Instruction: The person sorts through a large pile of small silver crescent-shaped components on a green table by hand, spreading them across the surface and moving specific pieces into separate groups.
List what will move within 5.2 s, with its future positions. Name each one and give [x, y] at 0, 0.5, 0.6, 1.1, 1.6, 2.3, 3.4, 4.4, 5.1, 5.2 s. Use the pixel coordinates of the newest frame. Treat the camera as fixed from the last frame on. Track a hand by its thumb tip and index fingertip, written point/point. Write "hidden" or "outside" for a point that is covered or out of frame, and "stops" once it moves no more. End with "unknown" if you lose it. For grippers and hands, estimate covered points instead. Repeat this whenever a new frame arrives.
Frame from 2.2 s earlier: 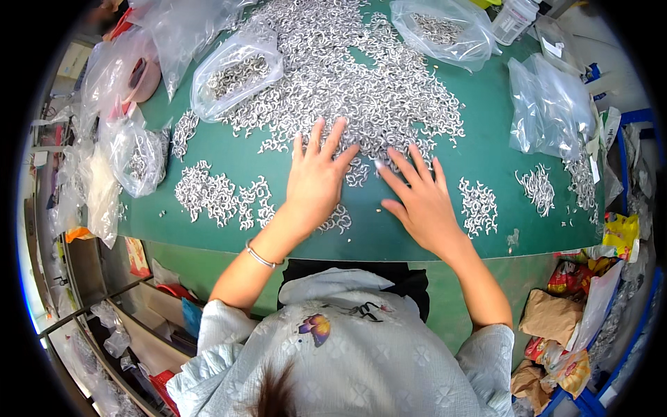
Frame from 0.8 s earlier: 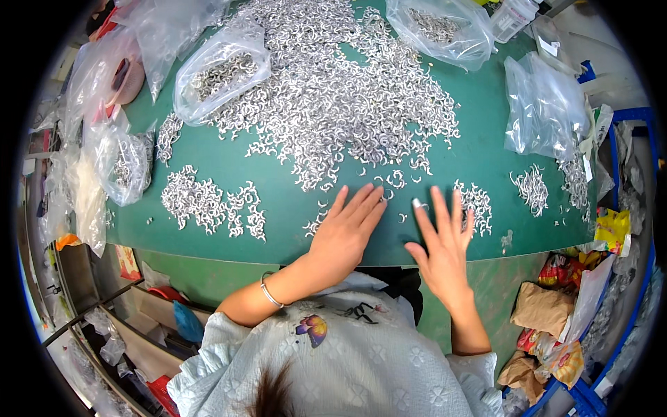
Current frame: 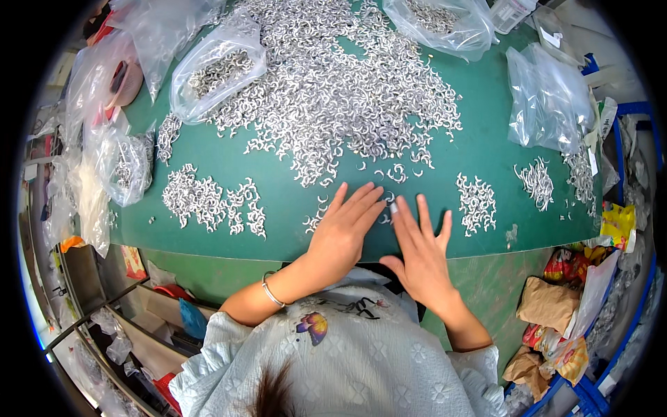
small bunch of silver crescent pieces: [318, 217] [318, 217] [318, 217] [318, 217] [318, 217] [318, 217] [318, 217] [330, 209] [319, 218] [319, 218]
left hand: [356, 223]/[383, 200] [355, 224]/[376, 199] [362, 229]/[384, 203] [363, 244]/[387, 221] [343, 211]/[366, 177] [351, 234]/[373, 219] [375, 256]/[390, 239] [353, 225]/[356, 216] [366, 225]/[375, 206] [372, 228]/[382, 210]
right hand: [385, 255]/[399, 210] [390, 248]/[398, 203] [387, 249]/[396, 202] [393, 254]/[401, 210] [377, 252]/[374, 211] [387, 276]/[391, 232] [415, 251]/[422, 213] [420, 231]/[440, 191] [400, 236]/[420, 186] [396, 245]/[415, 194]

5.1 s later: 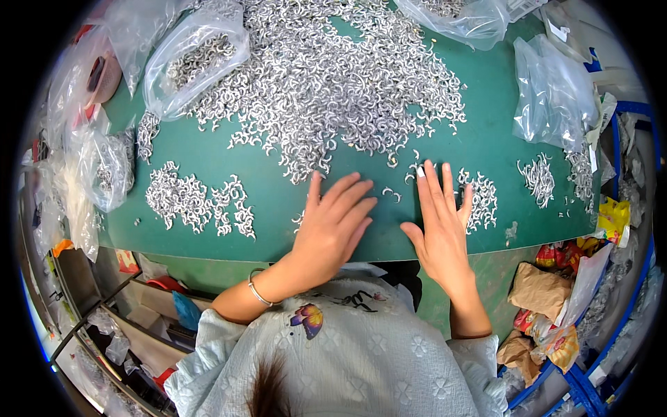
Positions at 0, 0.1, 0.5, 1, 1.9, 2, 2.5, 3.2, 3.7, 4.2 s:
left hand: [361, 222]/[371, 204] [368, 226]/[379, 207] [362, 230]/[373, 214] [370, 230]/[388, 209] [351, 234]/[360, 210] [353, 232]/[363, 210] [378, 239]/[388, 209] [361, 245]/[378, 218] [351, 239]/[359, 219] [354, 234]/[364, 216]
right hand: [396, 233]/[419, 181] [392, 242]/[414, 189] [396, 242]/[417, 193] [406, 246]/[421, 202] [411, 230]/[436, 186] [401, 218]/[422, 173] [401, 205]/[412, 162] [390, 220]/[401, 175] [379, 235]/[392, 184] [378, 242]/[389, 196]

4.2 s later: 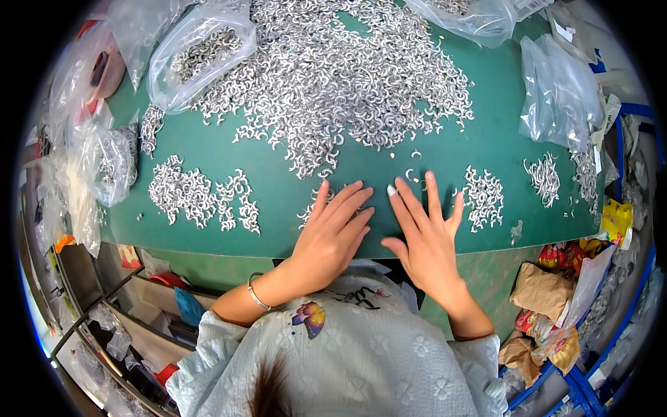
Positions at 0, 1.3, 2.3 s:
left hand: [360, 230]/[371, 212] [351, 220]/[363, 198] [356, 245]/[363, 221]
right hand: [385, 238]/[396, 191] [368, 251]/[379, 190] [396, 236]/[402, 179]

